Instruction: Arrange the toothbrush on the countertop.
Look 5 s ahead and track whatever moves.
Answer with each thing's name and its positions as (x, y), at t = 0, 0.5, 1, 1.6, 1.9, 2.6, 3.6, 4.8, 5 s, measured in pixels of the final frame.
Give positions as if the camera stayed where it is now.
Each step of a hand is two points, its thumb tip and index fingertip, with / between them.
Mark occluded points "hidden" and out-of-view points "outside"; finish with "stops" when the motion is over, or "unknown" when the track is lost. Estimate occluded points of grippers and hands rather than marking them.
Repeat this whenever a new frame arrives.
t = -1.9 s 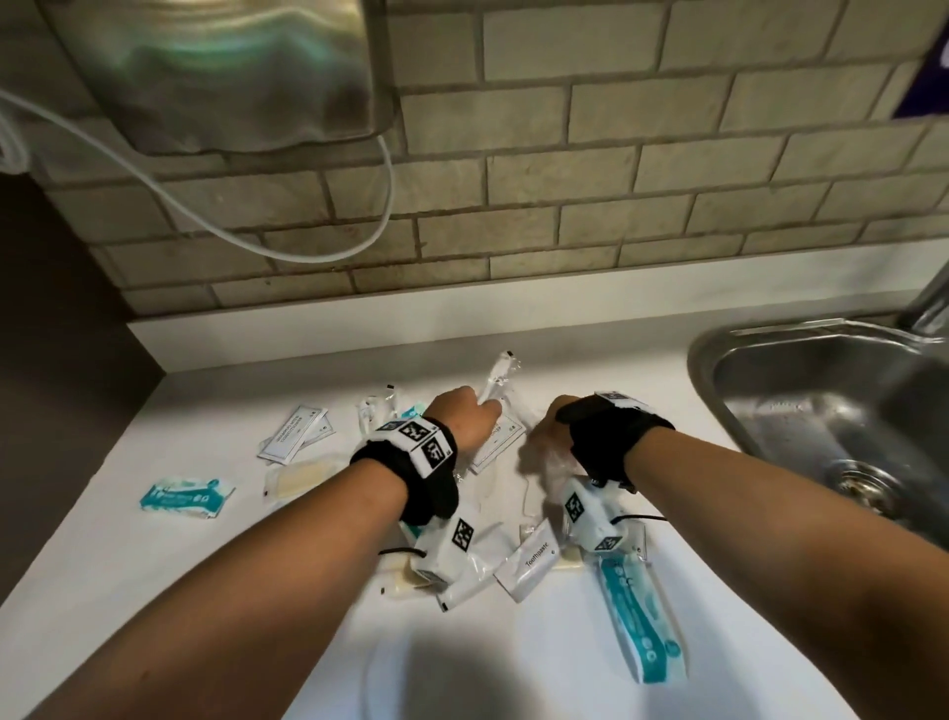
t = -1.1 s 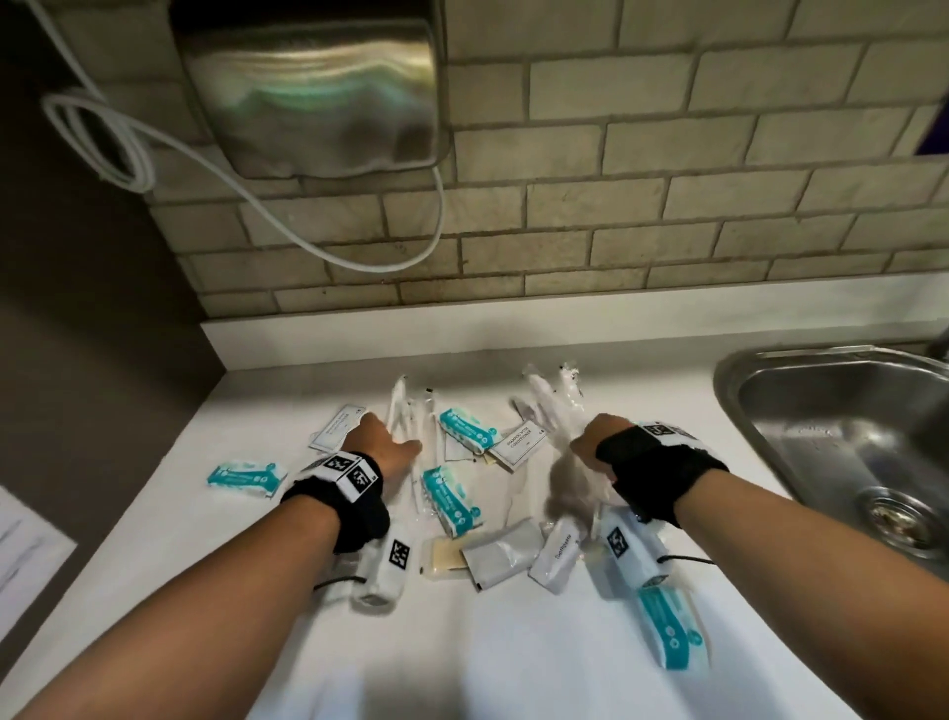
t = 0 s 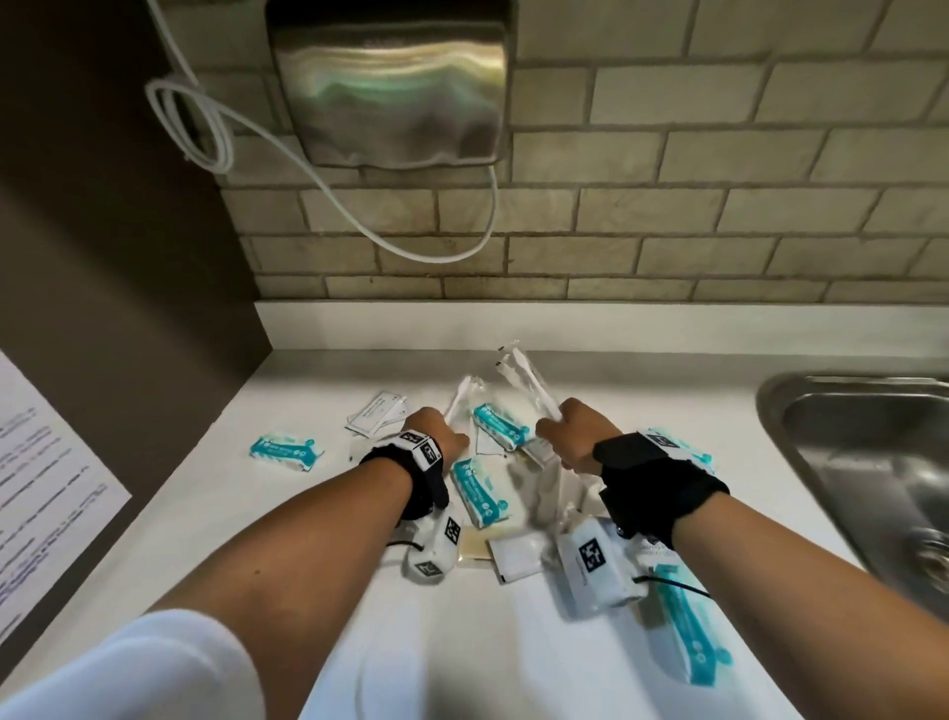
wrapped white toothbrush: (461, 401) (465, 384) (360, 377) (214, 432) (188, 416) (253, 422) (274, 432) (271, 413) (256, 410)
wrapped white toothbrushes: hidden (482, 387) (377, 378) (216, 441) (190, 429) (249, 430) (272, 442) (267, 430) (262, 437)
wrapped white toothbrush: (523, 383) (518, 382) (399, 367) (246, 435) (217, 427) (274, 430) (297, 441) (303, 411) (295, 421)
wrapped white toothbrush: (535, 383) (538, 376) (412, 361) (253, 431) (224, 427) (281, 429) (304, 441) (310, 406) (303, 418)
teal wet wipe pack: (285, 451) (285, 451) (285, 451) (285, 451) (285, 451) (327, 495) (343, 602) stops
white toothpaste sachet: (383, 414) (383, 414) (383, 414) (383, 414) (374, 443) (345, 533) (305, 654) stops
white printed sachet: (372, 413) (372, 413) (372, 413) (372, 413) (372, 413) (372, 413) (381, 531) (373, 551) (373, 551)
left hand: (469, 440)/(447, 442) (478, 424)/(461, 425) (389, 394)/(391, 394) (254, 446)/(254, 429) (221, 424)/(208, 410) (280, 432)/(278, 420) (302, 442)/(303, 432) (296, 418)/(302, 433) (284, 409)/(284, 421)
right hand: (536, 425)/(553, 427) (532, 411)/(548, 415) (416, 392)/(421, 398) (204, 502)/(258, 458) (264, 438)/(295, 401) (337, 495)/(348, 486) (347, 560)/(342, 514) (295, 411)/(319, 397) (291, 407)/(307, 397)

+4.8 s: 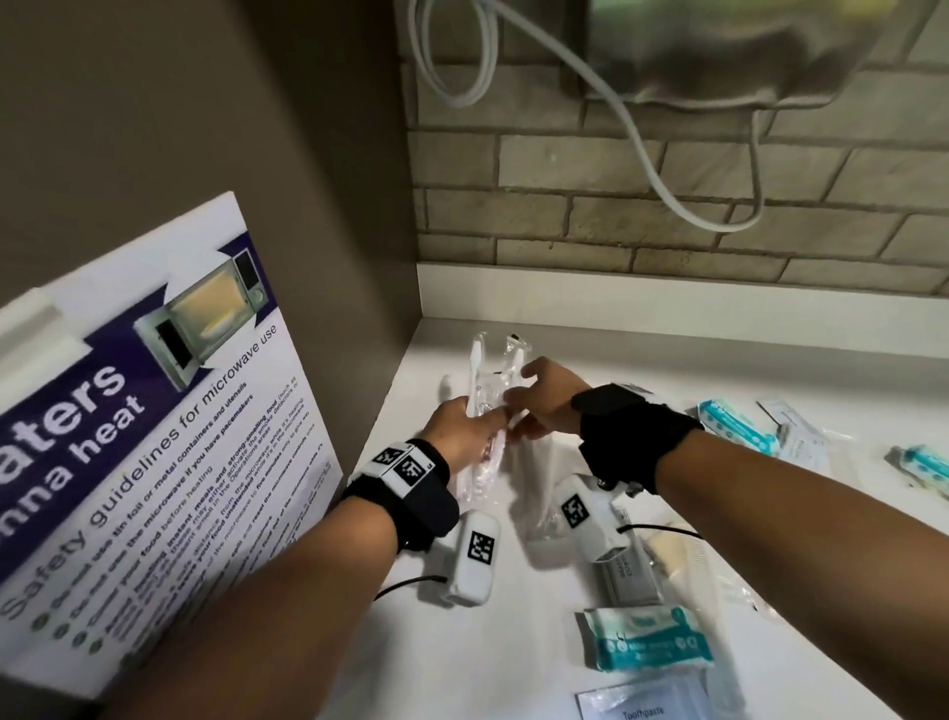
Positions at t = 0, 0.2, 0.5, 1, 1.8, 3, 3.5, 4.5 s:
wrapped white toothbrush: (476, 393) (453, 390) (437, 384) (444, 373) hidden hidden hidden (414, 424)
wrapped white toothbrushes: (488, 416) (475, 422) (454, 416) (466, 430) (439, 450) (442, 446) (427, 440) (461, 411)
wrapped white toothbrush: (509, 393) (506, 406) (506, 459) hidden hidden hidden hidden (509, 440)
wrapped white toothbrush: (517, 389) (515, 403) (526, 466) hidden hidden hidden hidden (544, 458)
left hand: (520, 404)/(499, 417) (496, 391)/(477, 402) (489, 383)/(466, 405) (452, 367)/(437, 370) (432, 431)/(423, 404) (429, 446)/(436, 416) (398, 434)/(415, 409) (528, 492)/(522, 465)
right hand: (508, 394)/(520, 378) (505, 389)/(517, 378) (503, 431)/(518, 425) (462, 428)/(498, 430) (468, 439)/(477, 445) (454, 471)/(458, 414) (441, 460)/(442, 413) (542, 477)/(532, 424)

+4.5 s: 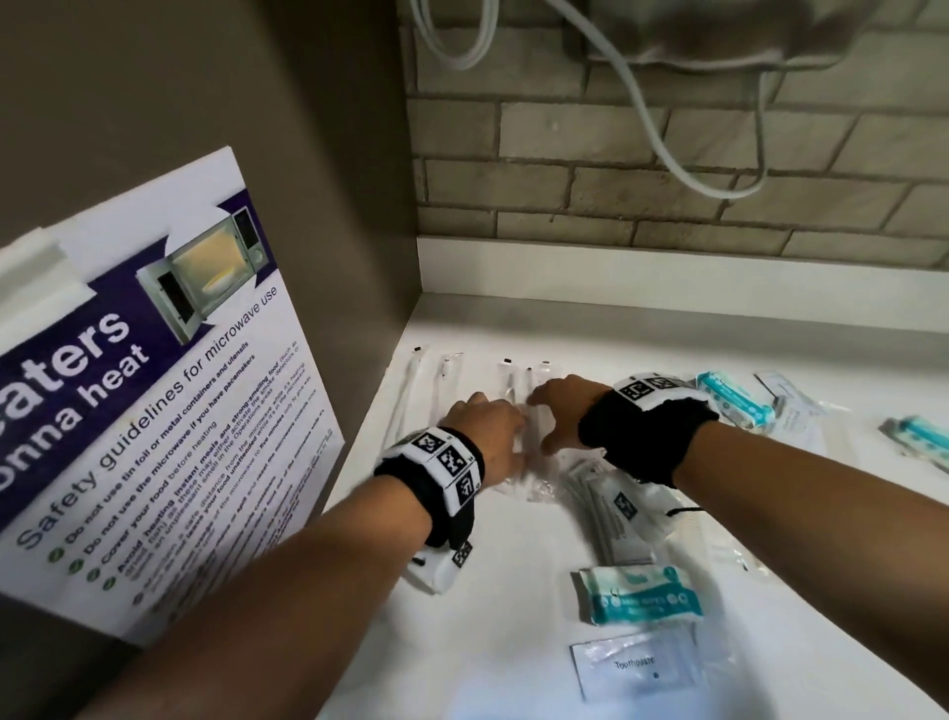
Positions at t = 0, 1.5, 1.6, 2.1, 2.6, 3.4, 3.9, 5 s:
wrapped white toothbrushes: (445, 389) (445, 389) (445, 389) (445, 389) (445, 389) (445, 389) (466, 386) (460, 405)
wrapped white toothbrush: (509, 408) (507, 421) (508, 421) (513, 417) (513, 417) (513, 417) (516, 390) (499, 389)
wrapped white toothbrush: (543, 428) (549, 417) (537, 420) (534, 426) (552, 409) stops
left hand: (527, 460)/(522, 434) (514, 450)/(511, 429) (515, 448)/(503, 438) (523, 464)/(515, 414) (522, 453)/(520, 407) (525, 448)/(521, 400) (489, 441)/(489, 406) (462, 409)/(463, 382)
right hand: (541, 446)/(531, 395) (548, 432)/(549, 405) (543, 442)/(538, 411) (539, 459)/(539, 391) (546, 450)/(546, 394) (540, 441)/(545, 388) (507, 460)/(514, 414) (479, 438)/(487, 393)

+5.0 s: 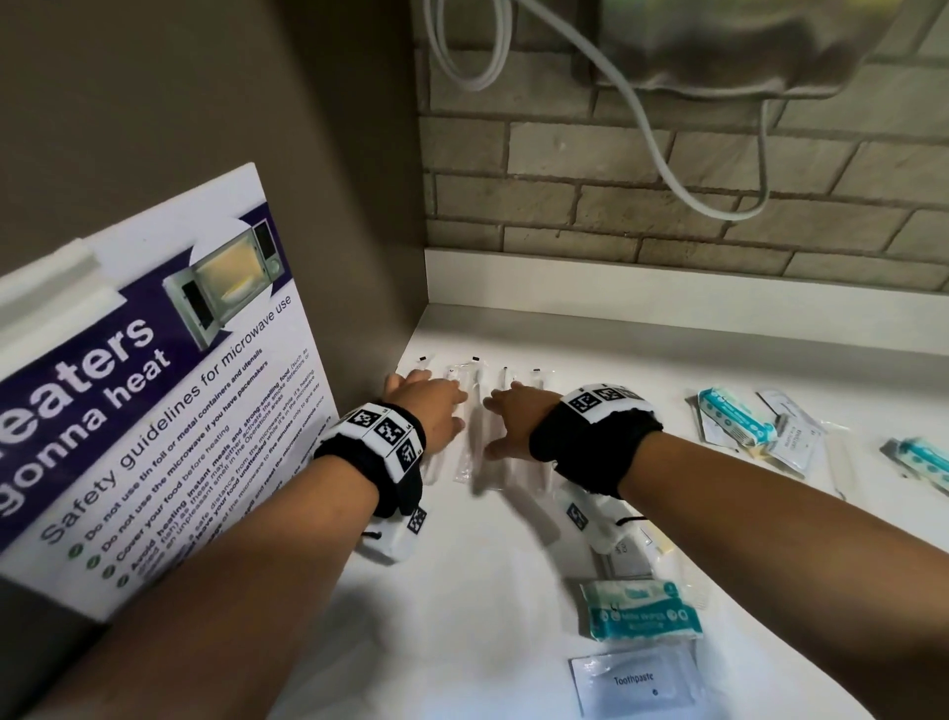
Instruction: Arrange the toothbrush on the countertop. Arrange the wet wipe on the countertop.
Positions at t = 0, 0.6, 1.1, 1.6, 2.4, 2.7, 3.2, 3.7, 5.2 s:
wrapped white toothbrushes: (464, 416) (456, 404) (456, 405) (443, 404) (425, 403) stops
teal wet wipe pack: (641, 610) (641, 610) (641, 610) (641, 610) (641, 610) (641, 610) (641, 610) (650, 622) (942, 406)
teal wet wipe pack: hidden hidden hidden (713, 472) (788, 502) (867, 490) (745, 472) (672, 577) (929, 388)
teal wet wipe pack: hidden hidden hidden hidden outside outside outside (943, 517) outside
left hand: (465, 420)/(467, 393) (450, 423)/(450, 397) (453, 419)/(454, 393) (558, 412)/(556, 390) (766, 508)/(774, 473) (845, 506)/(842, 463) (749, 507)/(720, 460) (696, 651)/(652, 590) (930, 429)/(912, 385)
right hand: (482, 449)/(491, 404) (468, 464)/(481, 426) (471, 466)/(483, 435) (618, 430)/(610, 396) outside/(946, 564) outside (827, 465)/(798, 444) (691, 449)/(680, 396) outside

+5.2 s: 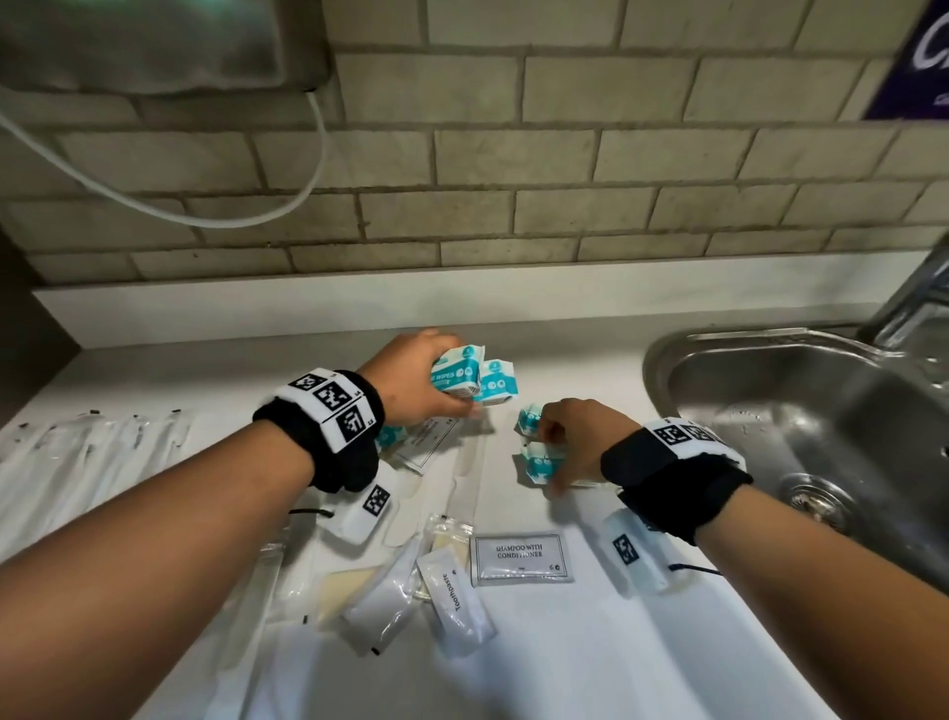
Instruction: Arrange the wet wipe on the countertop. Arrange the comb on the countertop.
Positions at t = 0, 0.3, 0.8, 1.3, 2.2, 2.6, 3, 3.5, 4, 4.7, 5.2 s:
teal wet wipe pack: (494, 382) (490, 372) (482, 371) (494, 371) (558, 434) stops
teal wet wipe pack: (389, 436) (389, 436) (389, 436) (389, 436) hidden hidden hidden hidden (355, 413) (504, 462) (537, 567)
teal wet wipe pack: (457, 370) (453, 363) (444, 361) (457, 360) (546, 372) (550, 399) (548, 411) stops
teal wet wipe pack: (543, 465) (562, 501) stops
teal wet wipe pack: (531, 422) (542, 429) (557, 445) (566, 467) stops
wrapped cream soap bar: hidden hidden hidden (542, 431) (577, 346) (561, 357) (546, 362) (492, 347) (299, 366) (362, 433) (373, 448)
left hand: (480, 407)/(472, 365) (471, 400)/(466, 359) (458, 394)/(455, 361) (472, 394)/(468, 356) (557, 398)/(531, 362) (532, 396)/(539, 381) (523, 406)/(533, 392) (473, 345)/(473, 337) (285, 368)/(278, 363) (343, 425)/(344, 413) (335, 483)/(319, 474)
right hand: (546, 492)/(543, 447) (525, 418)/(533, 404) (550, 429)/(531, 427) (552, 426)/(541, 417) (588, 365)/(593, 354) (575, 366)/(576, 363) (559, 371)/(557, 357) (499, 383)/(506, 344) (351, 449)/(372, 405) (524, 491)/(508, 443) (573, 612)/(548, 538)

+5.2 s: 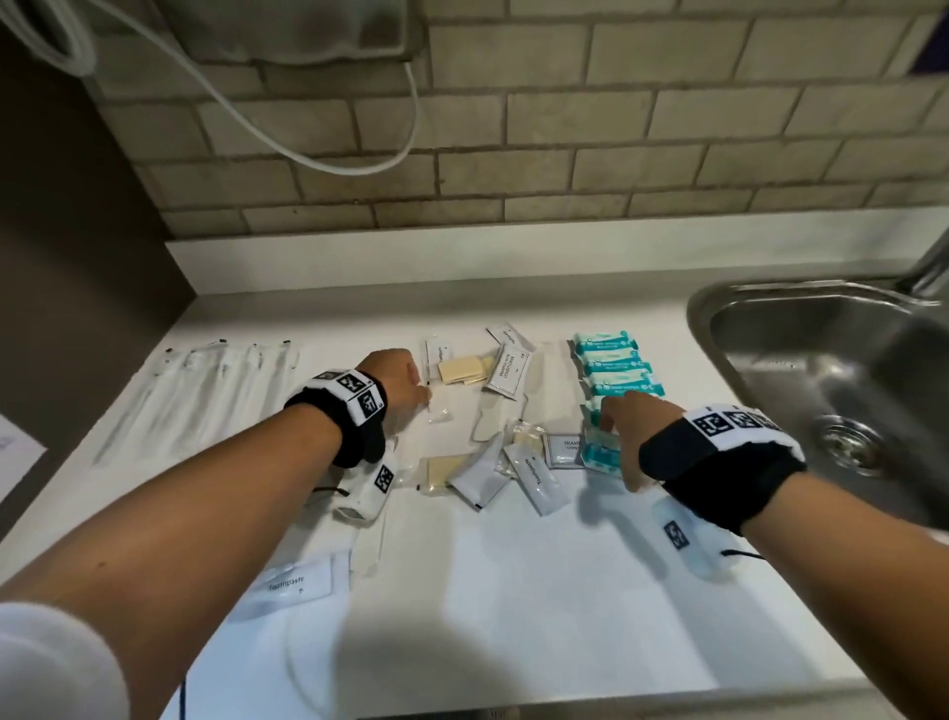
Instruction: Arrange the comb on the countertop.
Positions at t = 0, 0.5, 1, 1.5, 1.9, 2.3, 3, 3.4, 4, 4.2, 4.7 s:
wrapped white comb: (486, 416) (486, 420) (486, 424) (359, 311) (375, 431) (376, 419) (321, 343) (316, 315) (217, 353) (219, 364) (229, 371)
wrapped white combs: (534, 383) (499, 371) (464, 358) (428, 345) (396, 401) (378, 400) (338, 334) (340, 320) (249, 357) (250, 371) (261, 378)
white printed sachet: (298, 448) (298, 448) (298, 448) (298, 448) (298, 448) (298, 448) hidden hidden (286, 448) (276, 454) (337, 453)
left hand: (429, 393)/(416, 386) (503, 416)/(482, 415) (492, 400)/(471, 399) (343, 347)/(329, 341) (407, 500)/(356, 489) (388, 463)/(358, 473) (363, 317)/(372, 350) (349, 316)/(350, 316) (257, 353)/(264, 349) (258, 367)/(262, 367) (264, 385)/(263, 390)
right hand: (634, 485)/(611, 435) (513, 403)/(514, 392) (526, 377)/(530, 383) (452, 369)/(472, 347) (394, 432)/(393, 433) (397, 433)/(398, 433) (326, 401)/(336, 376) (416, 383)/(419, 359) (288, 494)/(323, 436) (288, 507)/(318, 479) (362, 488)/(368, 439)

